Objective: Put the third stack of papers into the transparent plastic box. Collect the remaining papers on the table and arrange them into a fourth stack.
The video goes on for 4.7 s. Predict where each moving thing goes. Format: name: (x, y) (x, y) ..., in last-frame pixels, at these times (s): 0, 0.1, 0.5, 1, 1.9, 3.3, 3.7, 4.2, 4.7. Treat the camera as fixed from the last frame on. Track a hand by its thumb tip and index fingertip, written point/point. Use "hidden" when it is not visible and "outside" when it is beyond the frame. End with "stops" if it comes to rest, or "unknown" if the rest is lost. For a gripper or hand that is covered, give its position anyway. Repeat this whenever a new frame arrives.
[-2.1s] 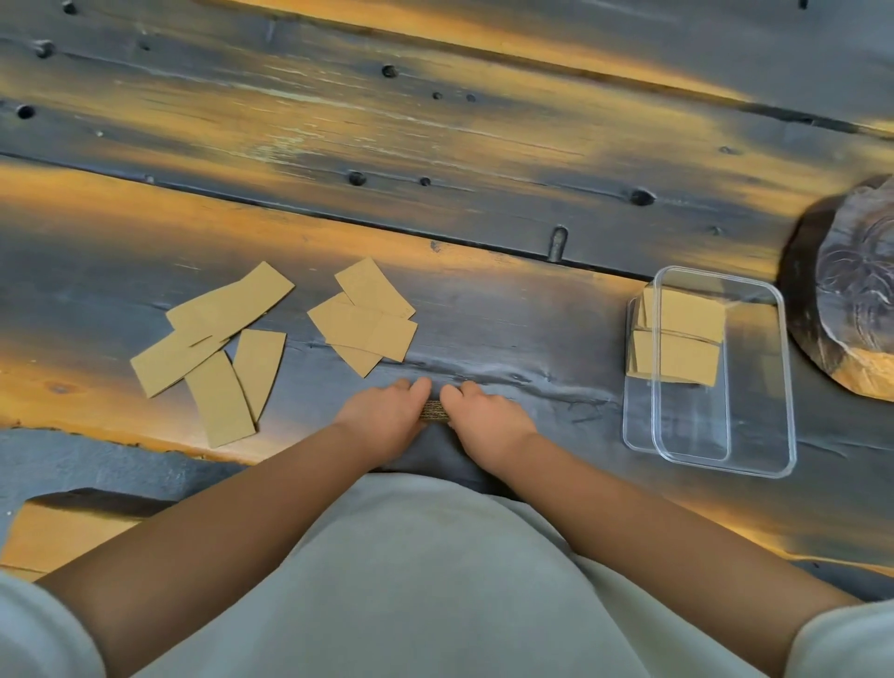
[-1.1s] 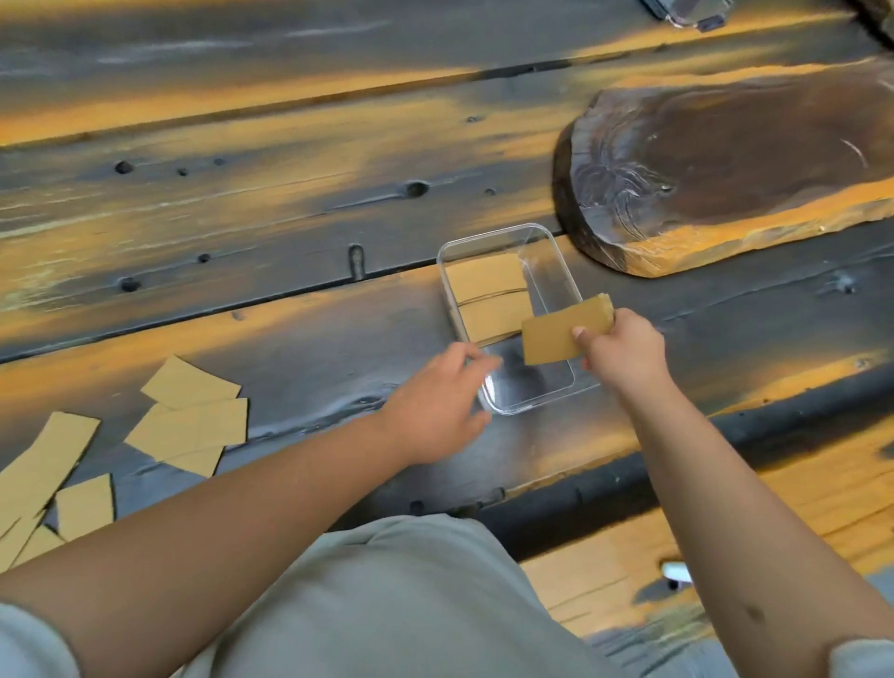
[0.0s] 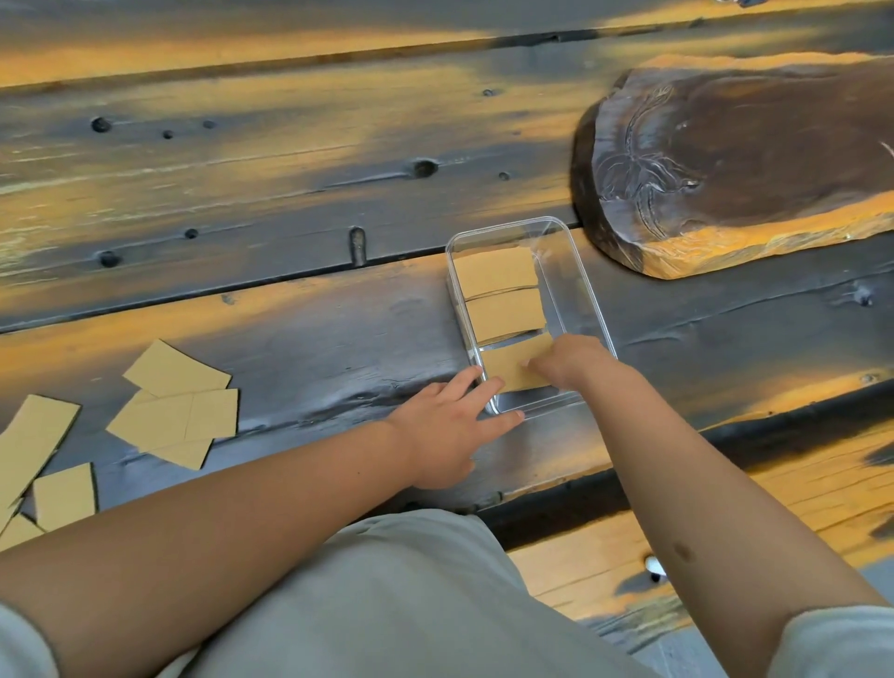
stack of brown paper cards: (176, 405) (176, 405) (176, 405) (176, 405) (176, 405) (174, 448) (168, 451) (181, 445) (204, 411)
left hand: (470, 451)/(521, 405) (470, 450)/(522, 405) (473, 454)/(525, 406) (473, 455)/(525, 406) (168, 546)/(133, 475) (118, 503)/(121, 449) (72, 460)/(101, 435) (76, 444)/(104, 430) (157, 444)/(135, 366)
right hand: (532, 362)/(553, 365) (555, 362)/(559, 368) (515, 404)/(524, 417) (516, 399)/(520, 413) (219, 434)/(223, 346) (137, 469)/(138, 451) (140, 464)/(179, 434) (140, 471)/(140, 444) (218, 434)/(198, 421)

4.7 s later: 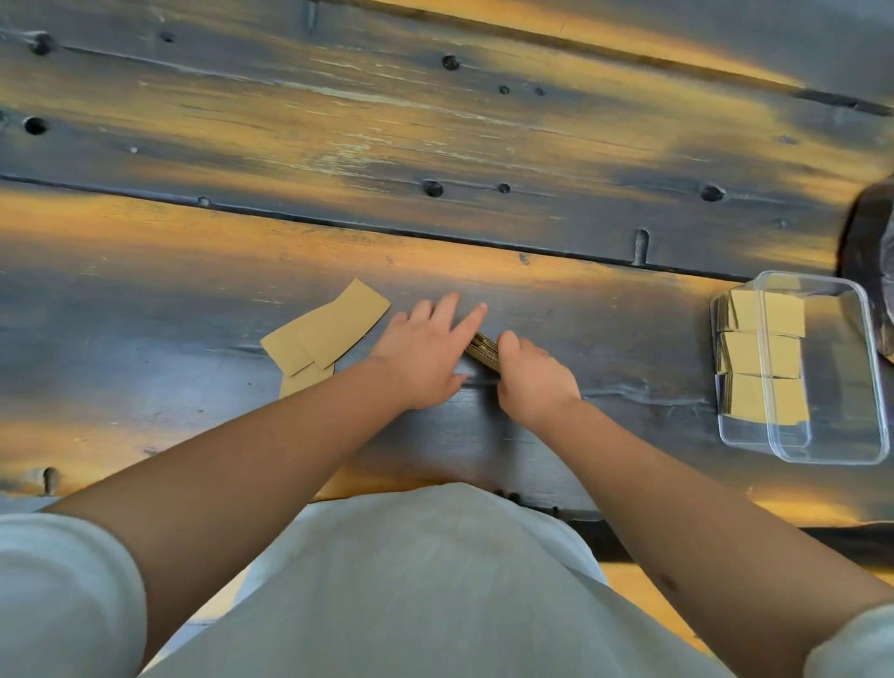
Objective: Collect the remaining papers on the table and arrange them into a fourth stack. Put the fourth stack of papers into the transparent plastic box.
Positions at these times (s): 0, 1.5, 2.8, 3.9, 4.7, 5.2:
stack of brown paper cards: (485, 352) (551, 381) (578, 400) (767, 305) (754, 306) (754, 305)
left hand: (467, 371)/(479, 298) (556, 390)/(538, 376) (574, 413)/(557, 402) (744, 470)/(795, 431) stops
right hand: (508, 379)/(506, 363) (570, 391)/(576, 375) (599, 412)/(604, 363) (808, 308)/(807, 312) (766, 345)/(823, 311) (747, 329)/(811, 304)

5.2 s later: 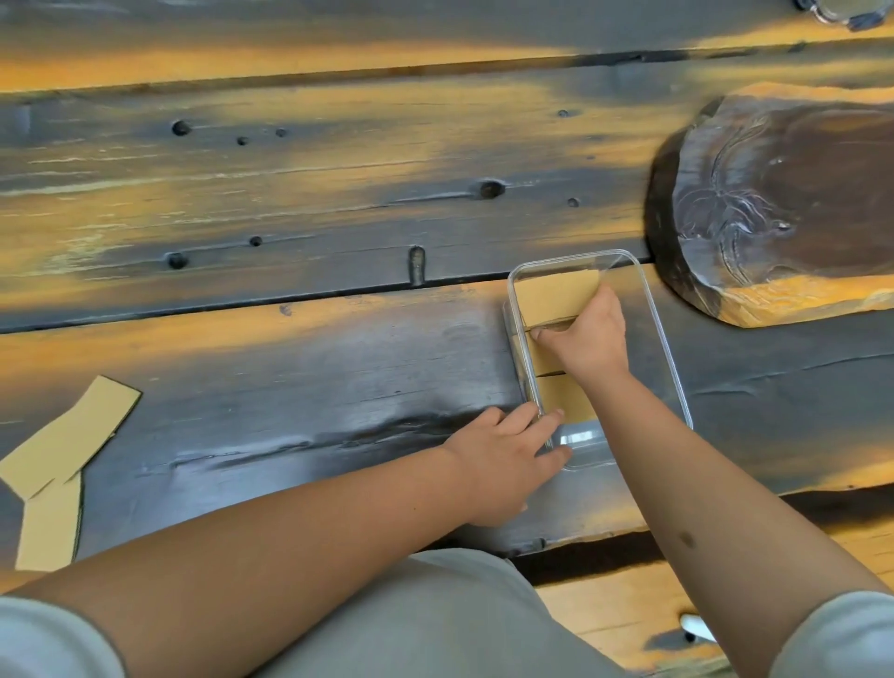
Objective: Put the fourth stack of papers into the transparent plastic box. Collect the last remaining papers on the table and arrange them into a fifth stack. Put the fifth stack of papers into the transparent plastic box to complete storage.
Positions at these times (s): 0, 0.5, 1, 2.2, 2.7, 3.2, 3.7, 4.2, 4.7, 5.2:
thin stack of brown paper cards: (63, 456) (63, 456) (72, 456) (87, 487) (117, 509) (122, 490) (127, 498) (133, 494) (313, 465) (632, 346)
left hand: (525, 496)/(568, 435) (387, 490)/(407, 416) (145, 563)/(86, 505) (36, 547)/(11, 529) (85, 527)/(71, 500) (73, 505)/(63, 497) (73, 510)/(92, 481) (86, 504)/(97, 487) (287, 483)/(267, 480) (535, 463)/(547, 408)
right hand: (534, 328)/(598, 285) (543, 333)/(610, 271) (289, 392)/(309, 321) (48, 479)/(101, 420) (71, 524)/(83, 472) (100, 501)/(111, 478) (108, 514)/(114, 486) (110, 512)/(93, 472) (326, 478)/(318, 472) (659, 355)/(657, 363)

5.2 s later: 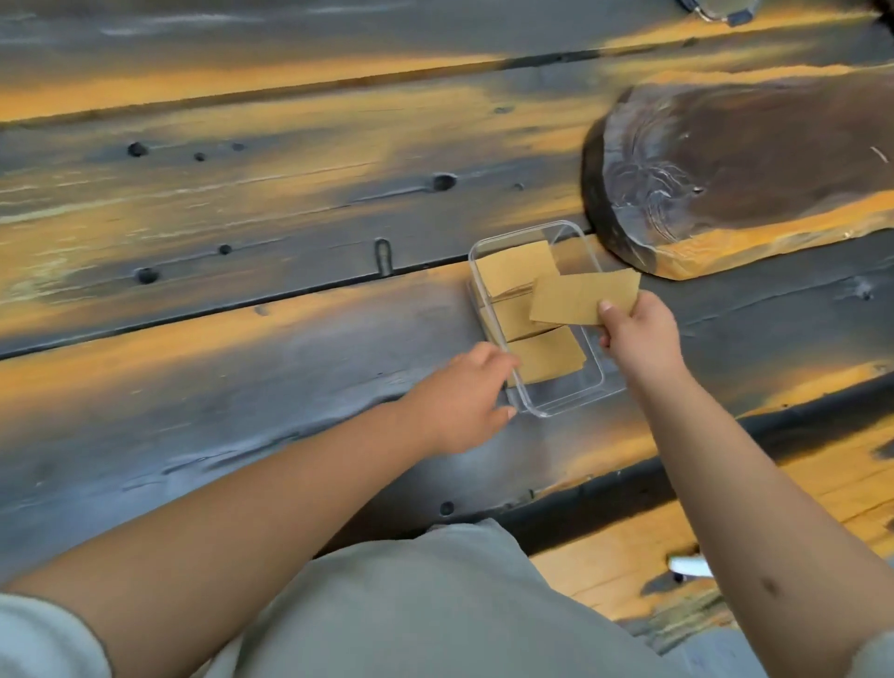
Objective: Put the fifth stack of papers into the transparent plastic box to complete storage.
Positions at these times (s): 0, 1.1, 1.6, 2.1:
thin stack of brown paper cards: (584, 298) (529, 315) stops
left hand: (514, 406)/(518, 358) (507, 437)/(537, 392) (509, 433)/(537, 391) (500, 434)/(529, 393)
right hand: (607, 300)/(606, 308) (567, 340)/(558, 335) (542, 346)/(536, 350) (507, 309)/(505, 313)

